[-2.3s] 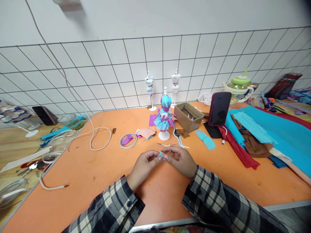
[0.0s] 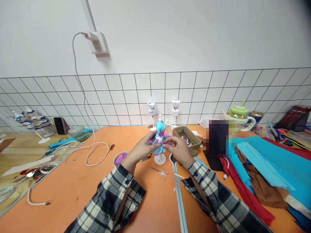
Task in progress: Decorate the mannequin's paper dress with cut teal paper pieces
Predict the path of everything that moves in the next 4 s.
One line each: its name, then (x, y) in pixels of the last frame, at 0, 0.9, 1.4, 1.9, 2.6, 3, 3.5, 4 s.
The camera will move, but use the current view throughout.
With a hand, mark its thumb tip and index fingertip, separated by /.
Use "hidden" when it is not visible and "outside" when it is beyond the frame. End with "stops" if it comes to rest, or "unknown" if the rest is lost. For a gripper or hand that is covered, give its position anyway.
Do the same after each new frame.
small teal paper piece: (161, 146) (163, 147) (162, 145) (163, 144) (163, 146) (164, 145) (166, 143) (166, 141)
right hand: (163, 145)/(164, 143) (162, 144)/(169, 144) (165, 148)/(162, 148) (165, 146)/(166, 148) (165, 146)/(167, 149) (167, 147)/(168, 148) (167, 144)/(168, 146) (169, 143)/(168, 146)

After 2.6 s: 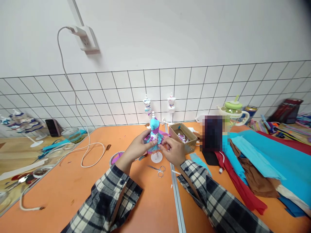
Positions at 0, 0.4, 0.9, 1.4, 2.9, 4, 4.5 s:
left hand: (157, 141)/(158, 131) (156, 138)/(157, 131) (156, 137)/(157, 130) (155, 136)/(155, 129) (158, 139)/(157, 132) (159, 145)/(158, 131) (153, 148)/(155, 130)

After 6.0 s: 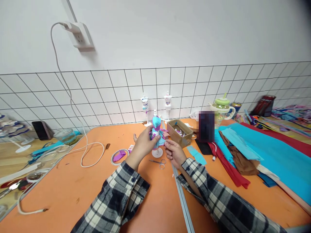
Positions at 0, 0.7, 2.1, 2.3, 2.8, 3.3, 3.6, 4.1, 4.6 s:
small teal paper piece: hidden hidden (142, 170) (145, 169) (151, 166) (152, 165) (153, 166) (153, 168) (149, 173)
left hand: (159, 136)/(156, 129) (157, 131)/(156, 123) (126, 163)/(127, 160) (139, 171)/(141, 171) (150, 184)/(154, 175) (151, 180)/(156, 171) (150, 178)/(156, 173) (145, 174)/(154, 172) (145, 173)/(152, 171)
right hand: (165, 143)/(164, 143) (164, 165)/(162, 165) (144, 179)/(142, 176) (151, 179)/(145, 176) (161, 166)/(159, 164) (165, 166)/(161, 161) (164, 166)/(160, 161) (173, 156)/(172, 157) (177, 165)/(176, 163)

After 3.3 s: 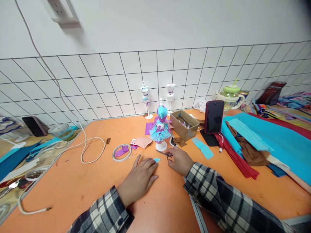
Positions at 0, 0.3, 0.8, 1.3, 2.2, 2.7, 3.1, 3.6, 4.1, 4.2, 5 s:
small teal paper piece: (157, 160) (158, 161) (158, 163) (155, 168) stops
white strip of double-sided tape: hidden hidden (182, 157) (179, 156) (160, 169) (155, 167) (156, 168) (155, 168) stops
left hand: (157, 175)/(161, 165) (155, 174)/(162, 168) (151, 170)/(160, 167) (150, 168)/(157, 166) (155, 172)/(159, 181) (153, 171)/(153, 177) (155, 171)/(156, 172) (155, 172)/(159, 171) (153, 172)/(158, 171) (153, 172)/(157, 172) (154, 172)/(160, 176)
right hand: (170, 160)/(166, 155) (170, 160)/(164, 154) (179, 150)/(177, 150) (182, 158)/(182, 156) (164, 170)/(160, 173) (161, 159)/(158, 155) (158, 165)/(158, 166) (159, 167)/(157, 168) (158, 172)/(153, 171) (157, 172)/(153, 171) (158, 171)/(154, 169)

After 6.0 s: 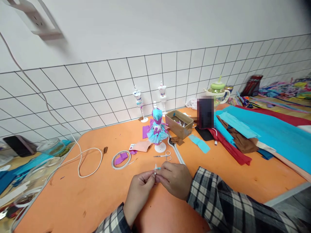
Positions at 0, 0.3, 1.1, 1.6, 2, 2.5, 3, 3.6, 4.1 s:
white strip of double-sided tape: (155, 173) (157, 173) (159, 171) (160, 169) (163, 163) (184, 116) (182, 122) hidden hidden
left hand: (157, 175)/(163, 176) (158, 174)/(164, 176) (157, 178)/(162, 180) (155, 179)/(161, 179) (157, 181)/(162, 184) (157, 181)/(162, 183) (156, 182)/(162, 176) (144, 182)/(157, 177) (152, 175)/(155, 177)
right hand: (158, 176)/(156, 173) (160, 173)/(157, 173) (160, 169)/(161, 171) (162, 164)/(162, 166) (164, 159)/(166, 161) (187, 117)/(185, 116) (184, 119)/(184, 119) (184, 116)/(181, 113) (163, 172)/(157, 165)

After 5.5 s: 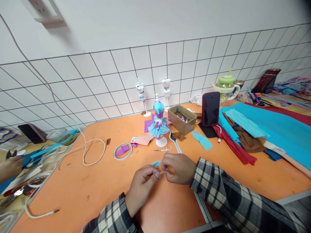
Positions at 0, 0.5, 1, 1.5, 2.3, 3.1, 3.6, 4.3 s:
left hand: (160, 173)/(160, 181) (159, 169)/(159, 177) (156, 168)/(157, 173) (157, 169)/(159, 174) (157, 170)/(160, 174) (158, 172)/(162, 176) (154, 171)/(154, 168) (155, 165)/(156, 166)
right hand: (167, 172)/(163, 171) (163, 170)/(157, 159) (166, 158)/(163, 160) (170, 149)/(168, 150) (172, 149)/(171, 150) (172, 148)/(169, 148) (168, 157)/(166, 156) (157, 165)/(159, 165)

